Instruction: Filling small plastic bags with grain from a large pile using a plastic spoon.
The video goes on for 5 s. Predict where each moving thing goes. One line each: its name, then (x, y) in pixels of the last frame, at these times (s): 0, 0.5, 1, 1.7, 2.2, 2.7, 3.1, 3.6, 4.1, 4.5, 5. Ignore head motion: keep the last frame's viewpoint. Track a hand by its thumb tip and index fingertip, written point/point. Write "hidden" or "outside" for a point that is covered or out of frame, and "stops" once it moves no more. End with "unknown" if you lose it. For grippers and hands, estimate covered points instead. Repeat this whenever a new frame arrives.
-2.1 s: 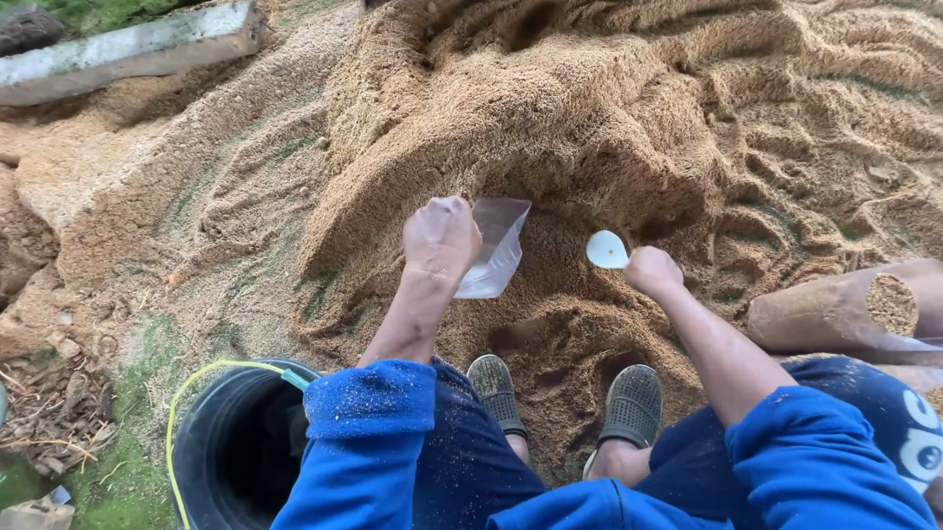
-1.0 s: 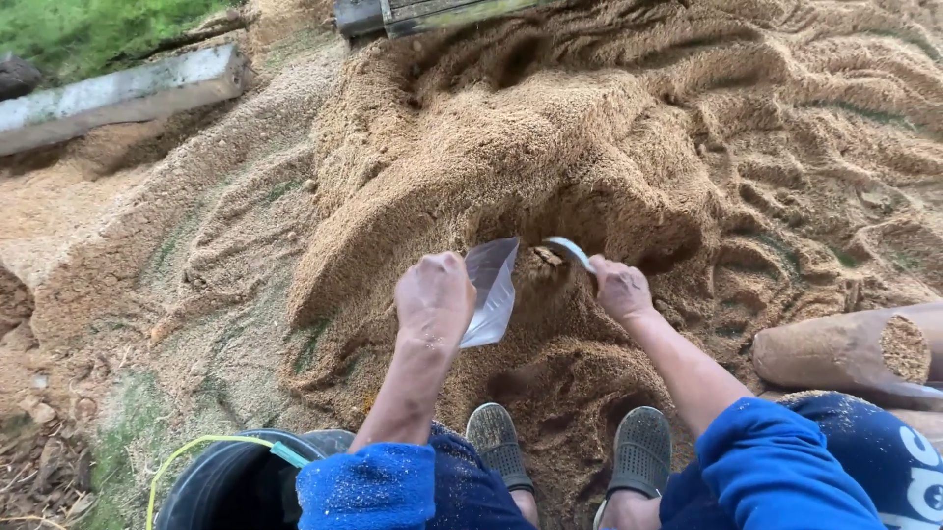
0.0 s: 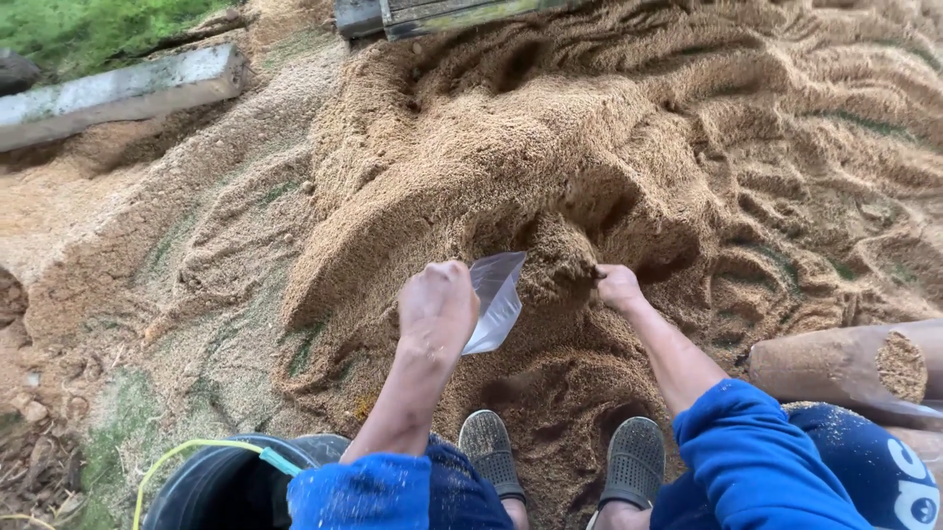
clear plastic bag: (495, 300) (504, 317) (528, 322) (515, 345) (498, 378) (474, 425) (461, 388) (462, 379) (481, 370) (482, 357) (465, 382)
white plastic spoon: (589, 271) (615, 273) (573, 294) (558, 343) (511, 348) (467, 418) (564, 324) (574, 286) (555, 293) (554, 274) (500, 310)
left hand: (448, 291)/(454, 297) (482, 278)/(484, 277) (512, 273)/(507, 268) (503, 313)/(500, 321) (472, 384)/(475, 383) (416, 403)/(409, 398) (405, 373)/(406, 373) (414, 365)/(444, 347) (450, 373)/(449, 360) (458, 352)/(461, 350) (458, 348)/(456, 342)
right hand: (598, 283)/(588, 271) (629, 281)/(621, 264) (606, 315)/(591, 300) (604, 337)/(597, 334) (565, 328)/(561, 326) (532, 388)/(506, 386) (603, 319)/(624, 335) (586, 297)/(585, 294) (566, 295)/(564, 288) (582, 273)/(578, 265) (549, 301)/(543, 303)

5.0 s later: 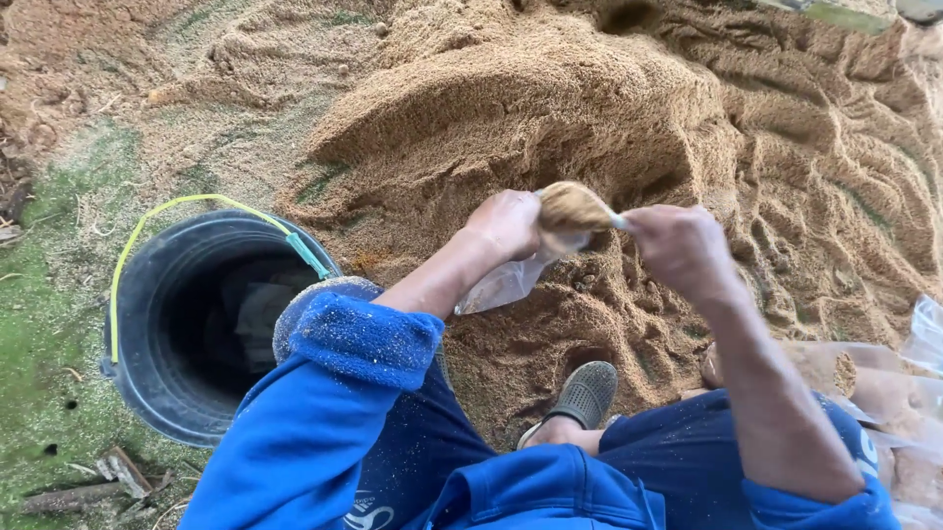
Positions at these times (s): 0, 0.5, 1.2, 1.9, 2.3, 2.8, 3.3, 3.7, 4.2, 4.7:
clear plastic bag: (516, 272) (537, 250) (531, 257) (530, 265) (521, 277) (528, 254) (528, 247) (524, 246) (546, 245) (540, 247)
white plastic spoon: (592, 215) (641, 182) (587, 264) (626, 209) (583, 223) (611, 243) (601, 259) stops
left hand: (527, 237)/(522, 234) (516, 230)/(514, 233) (498, 229)/(498, 239) (515, 241)/(513, 238) (524, 237)/(524, 234) (502, 237)/(499, 241) (498, 227)/(497, 233) (494, 227)/(494, 234) (529, 250)/(532, 242) (521, 250)/(522, 255)
right hand: (636, 227)/(625, 229) (670, 219)/(665, 210) (590, 277)/(585, 266) (646, 227)/(640, 212) (624, 235)/(618, 238) (634, 273)/(635, 259) (572, 296)/(583, 280) (575, 290)/(580, 279) (611, 263)/(616, 257) (577, 158)/(560, 143)

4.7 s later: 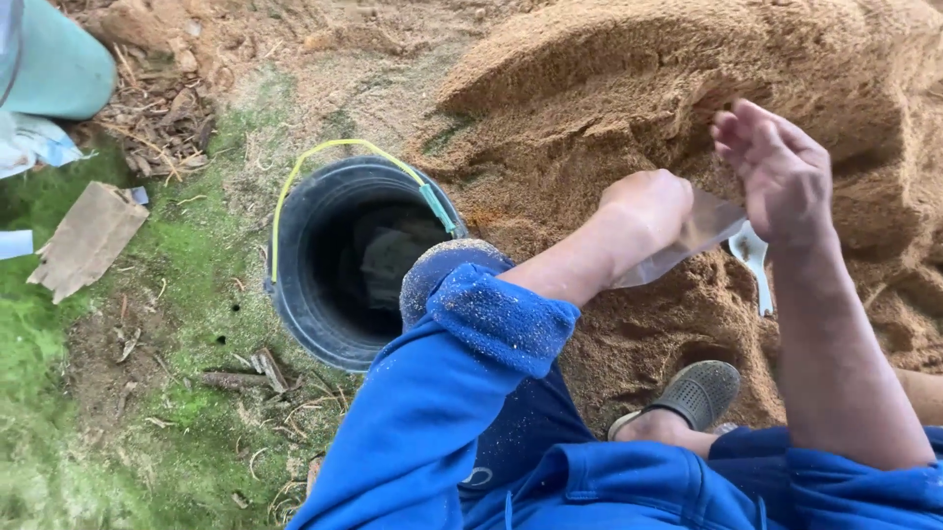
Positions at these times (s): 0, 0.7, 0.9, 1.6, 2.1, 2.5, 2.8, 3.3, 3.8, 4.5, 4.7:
clear plastic bag: (693, 230) (712, 234) (677, 247) (682, 249) (674, 244) (677, 242) (674, 240) (663, 246) stops
white plastic spoon: (753, 258) (763, 265) (739, 265) (795, 311) (807, 282) (792, 279) (764, 236) (761, 229) (790, 255) (729, 222) (761, 213)
left hand: (669, 230)/(668, 235) (694, 230)/(682, 240) (647, 232)/(643, 237) (644, 228)/(638, 239) (638, 229)/(628, 236) (638, 227)/(630, 234) (636, 224)/(626, 235) (623, 227)/(617, 238) (622, 226)/(614, 237) (633, 229)/(624, 229) (638, 251)/(627, 225)
right hand: (767, 129)/(745, 109) (748, 308)/(769, 301) (724, 298)/(735, 298) (753, 327)/(766, 328) (781, 312)/(788, 304) (762, 308)/(765, 306) (743, 263)/(745, 267) (745, 253)/(749, 255) (773, 286)/(779, 274) (735, 247)/(732, 234) (784, 238)/(778, 221)

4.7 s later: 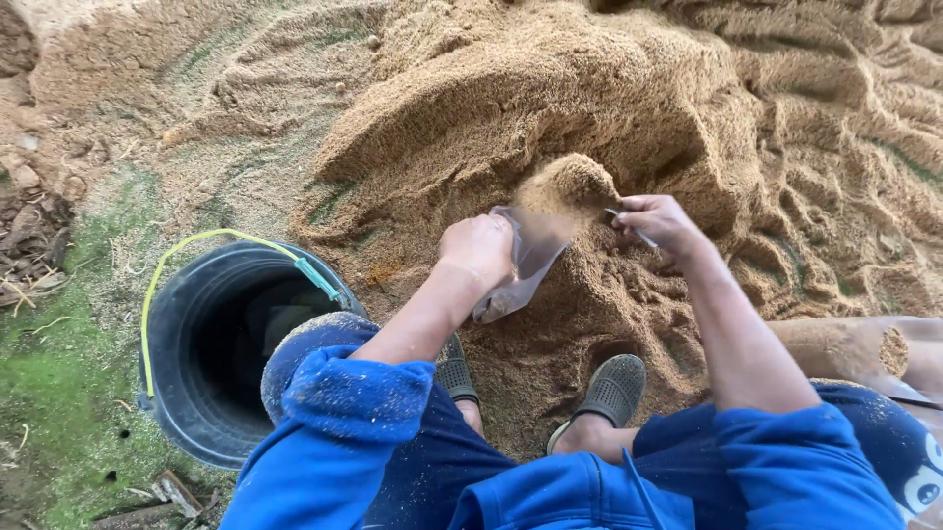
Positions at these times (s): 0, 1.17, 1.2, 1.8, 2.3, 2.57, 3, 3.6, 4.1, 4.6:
clear plastic bag: (526, 261) (536, 269) (536, 269) (538, 264) (538, 278) (536, 271) stops
white plastic spoon: (601, 206) (630, 222) (630, 224) (582, 248) (619, 209) (626, 196) (565, 217) (585, 254) (578, 237) (624, 200)
left hand: (504, 268)/(489, 246) (501, 250)/(496, 255) (500, 250)/(496, 256) (502, 245)/(497, 248) (513, 238)/(510, 243) (518, 237)/(515, 242) (514, 225)/(517, 235) (502, 236)/(506, 244) (498, 233)/(499, 239) (500, 236)/(501, 237)
right hand: (623, 224)/(616, 209) (656, 244)/(646, 234) (656, 245)/(646, 236) (583, 254)/(583, 244) (642, 232)/(636, 212) (663, 220)/(649, 204) (621, 218)/(613, 222) (595, 262)/(589, 251) (592, 259)/(589, 243) (656, 214)/(648, 202)

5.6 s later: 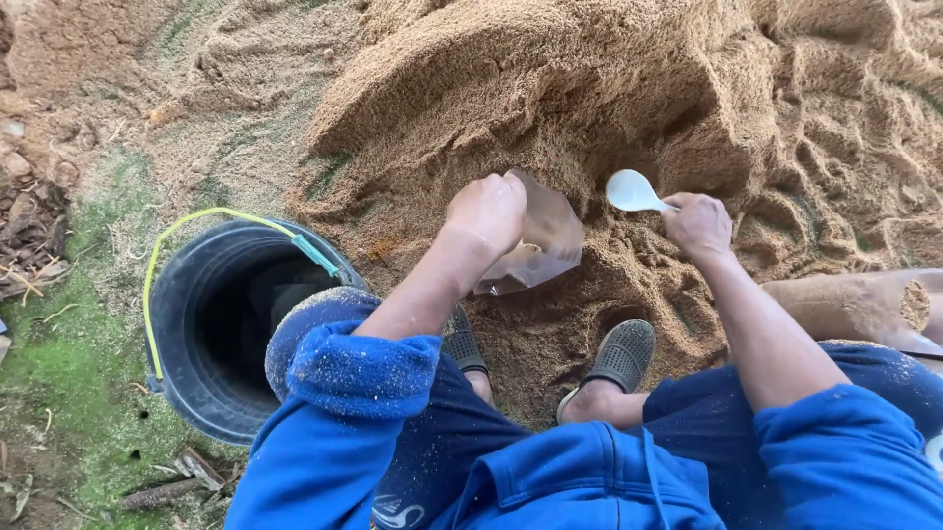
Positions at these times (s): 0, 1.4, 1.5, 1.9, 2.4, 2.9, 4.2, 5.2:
clear plastic bag: (538, 237) (536, 242) (536, 243) (538, 244) (514, 261) (509, 274) (506, 272) (516, 284)
white plastic spoon: (637, 193) (631, 160) (635, 163) (562, 210) (538, 223) hidden hidden (527, 247)
left hand: (508, 202)/(503, 201) (516, 203)/(512, 199) (517, 202)/(513, 198) (518, 199)/(518, 197) (521, 205)/(518, 202) (523, 214)/(519, 212) (504, 232)/(503, 228) (508, 253)/(501, 248)
right hand: (668, 209)/(660, 203) (663, 183)/(660, 164) (670, 185)/(665, 166) (607, 223)/(596, 225) (545, 238)/(549, 254) (533, 223)/(540, 239) (517, 258)/(533, 258) (531, 255)/(541, 258)

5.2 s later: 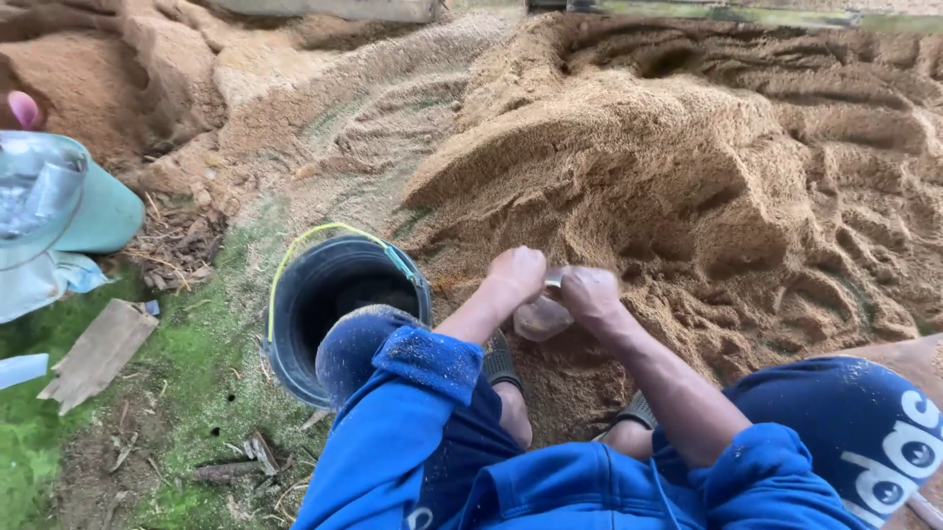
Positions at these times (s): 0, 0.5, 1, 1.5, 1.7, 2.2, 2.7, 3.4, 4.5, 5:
clear plastic bag: (542, 312) (550, 316) (536, 317) (545, 302) (547, 304) (560, 294) (559, 288) (560, 286) (561, 290) (577, 300)
white plastic spoon: (554, 281) (567, 281) (554, 288) (565, 277) (596, 272) (671, 287) (607, 308) (623, 255) (590, 264) (595, 279)
left hand: (537, 282)/(531, 280) (545, 278)/(545, 282) (528, 282)/(527, 287) (523, 282)/(523, 286) (522, 279)/(519, 283) (518, 279)/(514, 279) (528, 276)/(526, 280) (552, 259)/(533, 266) (554, 243)/(550, 251) (564, 281)/(547, 266)
right hand: (556, 287)/(566, 293) (559, 292)/(579, 299) (569, 293)/(575, 305) (598, 285)/(592, 295) (639, 282)/(628, 277) (713, 307)/(704, 301) (627, 337)/(633, 341) (643, 272)/(641, 268) (627, 289)/(619, 283) (637, 289)/(631, 299)

